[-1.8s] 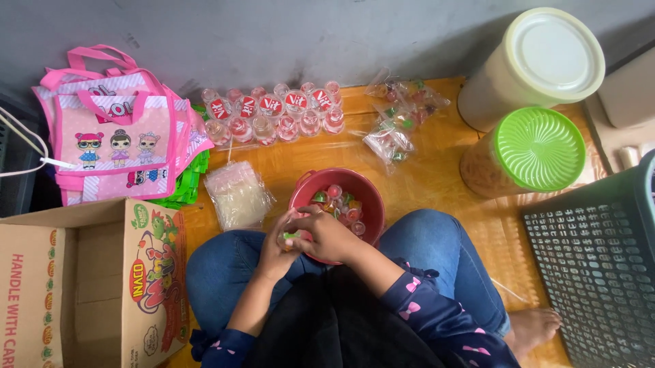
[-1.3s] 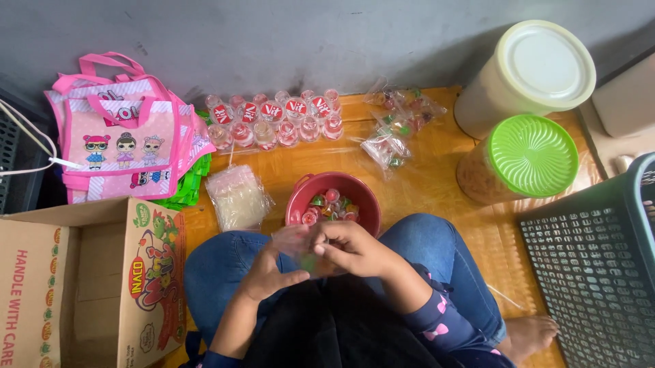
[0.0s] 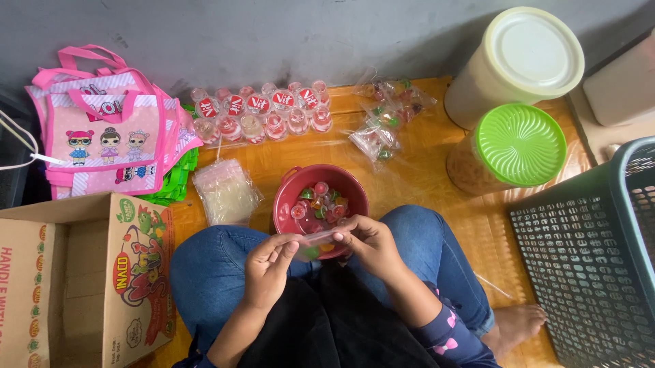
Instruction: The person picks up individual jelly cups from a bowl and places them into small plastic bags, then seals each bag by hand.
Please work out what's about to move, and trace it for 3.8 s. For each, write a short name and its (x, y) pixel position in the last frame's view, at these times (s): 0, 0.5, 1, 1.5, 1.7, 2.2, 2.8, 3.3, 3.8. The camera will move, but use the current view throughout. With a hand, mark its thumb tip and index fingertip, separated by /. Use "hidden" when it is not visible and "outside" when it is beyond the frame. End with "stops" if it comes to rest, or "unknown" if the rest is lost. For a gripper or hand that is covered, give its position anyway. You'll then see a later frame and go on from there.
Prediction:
small clear plastic bag: (316, 245) (321, 247) (315, 247) (322, 242) (328, 247) (388, 126) (386, 113) stops
small clear plastic bag: hidden hidden hidden hidden hidden hidden hidden (229, 189) (283, 183)
left hand: (296, 245)/(302, 239) (307, 247)/(311, 245) (310, 246)/(313, 246) (304, 240)/(308, 240) (308, 239)/(312, 239) (266, 220)/(270, 215) (242, 205)/(214, 201) (235, 196)/(235, 196) (288, 208)/(281, 202)
right hand: (336, 235)/(337, 236) (322, 253)/(322, 235) (316, 244)/(318, 242) (339, 232)/(344, 230) (344, 235)/(360, 234) (399, 128)/(404, 128) (385, 207)/(390, 200) (389, 207)/(392, 200) (297, 213)/(303, 189)

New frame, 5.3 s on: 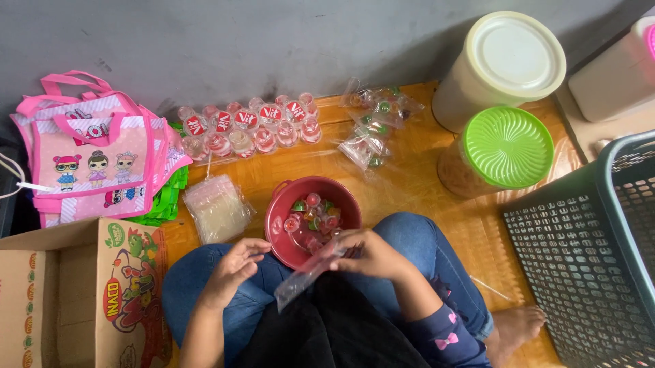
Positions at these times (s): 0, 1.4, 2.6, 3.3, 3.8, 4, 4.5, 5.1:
small clear plastic bag: (310, 270) (266, 237) (271, 239) (265, 238) (267, 238) (265, 238) (264, 236) (272, 246)
green jelly cup: hidden (309, 247) (303, 246) (285, 232) (267, 218) (265, 244) stops
left hand: (254, 264)/(267, 246) (286, 260)/(268, 219) (290, 253)/(272, 221) (284, 243)/(265, 220) (290, 247)/(272, 218) (284, 249)/(266, 220) (281, 246)/(264, 219) (289, 269)/(264, 222)
right hand: (329, 268)/(321, 258) (314, 239)/(314, 236) (306, 256)/(306, 250) (297, 248)/(302, 242) (266, 223)/(266, 208) (282, 201)/(279, 194) (297, 216)/(301, 211) (270, 268)/(268, 248)

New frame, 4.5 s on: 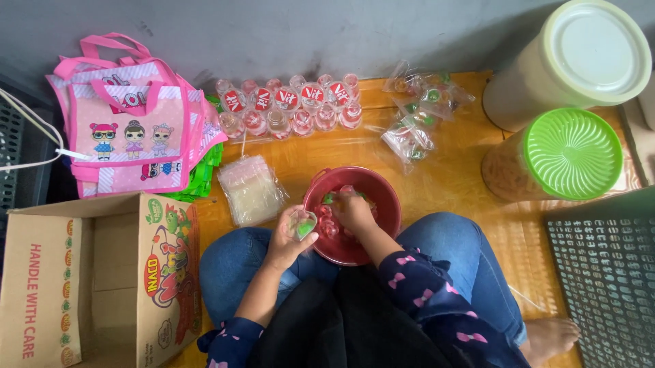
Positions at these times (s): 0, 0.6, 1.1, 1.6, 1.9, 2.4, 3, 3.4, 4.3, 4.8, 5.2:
small clear plastic bag: (303, 226) (307, 234) (321, 239) (333, 238) (334, 248) (339, 250) (341, 263) (340, 260) (418, 81) stops
green jelly cup: (304, 228) (304, 230) (315, 249) (322, 255) (327, 264) (345, 257) (337, 263) (331, 268) (423, 71) stops
orange jelly cup: hidden (320, 243) (334, 252) (350, 256) (352, 259) hidden hidden hidden hidden hidden hidden
left hand: (320, 238)/(302, 208) (323, 260)/(302, 211) (340, 264)/(335, 244) (343, 259)/(349, 248) (338, 256)/(345, 251) (332, 254)/(336, 249) (349, 268)/(351, 267) (338, 264)/(340, 265) (261, 232)/(259, 224) (267, 205)/(231, 199) (238, 204)/(231, 202)
right hand: (331, 206)/(335, 200) (309, 260)/(308, 240) (344, 243)/(340, 245) (362, 240)/(365, 214) (361, 249)/(365, 246) (370, 255)/(374, 252) (355, 265)/(356, 263) (362, 260)/(366, 258) (433, 146)/(434, 137) (402, 208)/(398, 202) (402, 204)/(397, 199)

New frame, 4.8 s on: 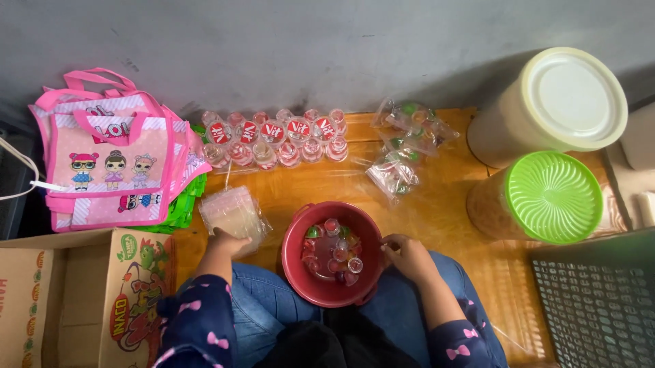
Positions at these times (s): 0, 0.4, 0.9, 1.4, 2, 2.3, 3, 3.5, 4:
small clear plastic bag: hidden (233, 220) (206, 215) (317, 263) (311, 270) (316, 270) (322, 285) (275, 280) (287, 280)
left hand: (251, 236)/(216, 229) (222, 233)/(215, 231) (208, 218)/(203, 220) (288, 266)/(309, 251) (304, 270)/(296, 279) (302, 280)/(295, 278) (330, 326)/(302, 259) (286, 268)/(281, 260) (302, 283)/(290, 248)
right hand: (385, 250)/(381, 243) (386, 245)/(381, 240) (384, 242)/(381, 235) (322, 268)/(328, 246) (335, 257)/(338, 268) (339, 259)/(349, 263) (331, 284)/(333, 281) (378, 231)/(374, 224) (340, 258)/(340, 248)

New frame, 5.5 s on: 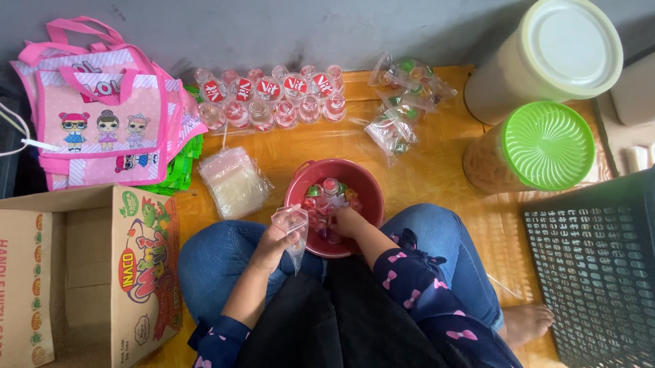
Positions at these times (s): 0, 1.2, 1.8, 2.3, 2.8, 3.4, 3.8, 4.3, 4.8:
small clear plastic bag: (293, 233) (292, 239) (289, 241) (288, 254) (309, 257) (323, 242) (325, 247) stops
orange jelly cup: (295, 243) (294, 251) (300, 251) (299, 264) (315, 271) hidden hidden hidden hidden
pink jelly cup: hidden (323, 211) (291, 247) (293, 257) (301, 264) hidden hidden hidden hidden
purple jelly cup: (324, 233) (324, 233) (321, 230) (293, 224) hidden hidden hidden hidden hidden
left hand: (300, 233)/(296, 208) (299, 233)/(297, 207) (288, 243)/(292, 214) (278, 270)/(298, 223) (298, 284)/(322, 216) (314, 238)/(317, 237) (312, 242)/(313, 236) (312, 244)/(315, 239) (321, 248)/(322, 247)
right hand: (331, 228)/(331, 226) (326, 223)/(326, 208) (315, 231)/(316, 225) (284, 239)/(278, 223) (320, 255)/(315, 247) (339, 241)/(341, 235) (337, 245)/(338, 240) (330, 246)/(330, 245) (329, 246)/(329, 247)

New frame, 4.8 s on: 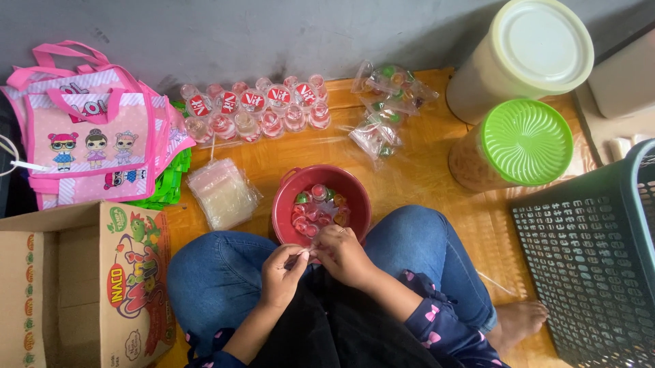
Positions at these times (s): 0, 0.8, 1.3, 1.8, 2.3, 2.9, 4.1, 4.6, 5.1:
small clear plastic bag: (311, 254) (366, 193) (397, 107) stops
small clear plastic bag: hidden hidden hidden hidden (226, 189) (226, 193) (305, 236) (301, 230) (306, 229)
orange jelly cup: hidden (377, 194) (402, 108) stops
purple jelly cup: hidden (359, 195) (391, 104) stops
left hand: (306, 254)/(307, 253) (272, 242)/(281, 233) (224, 201)/(219, 195) (240, 212)/(238, 214) (223, 193)/(221, 200) (238, 203)/(231, 205) (288, 255)/(285, 240) (277, 242)/(280, 250) (275, 244)/(275, 243)
right hand: (314, 252)/(314, 253) (384, 178)/(387, 179) (373, 213)/(369, 209) (369, 207)/(367, 202) (370, 205)/(367, 201) (369, 205)/(367, 200) (314, 243)/(305, 217) (324, 213)/(332, 226) (332, 224)/(336, 226)

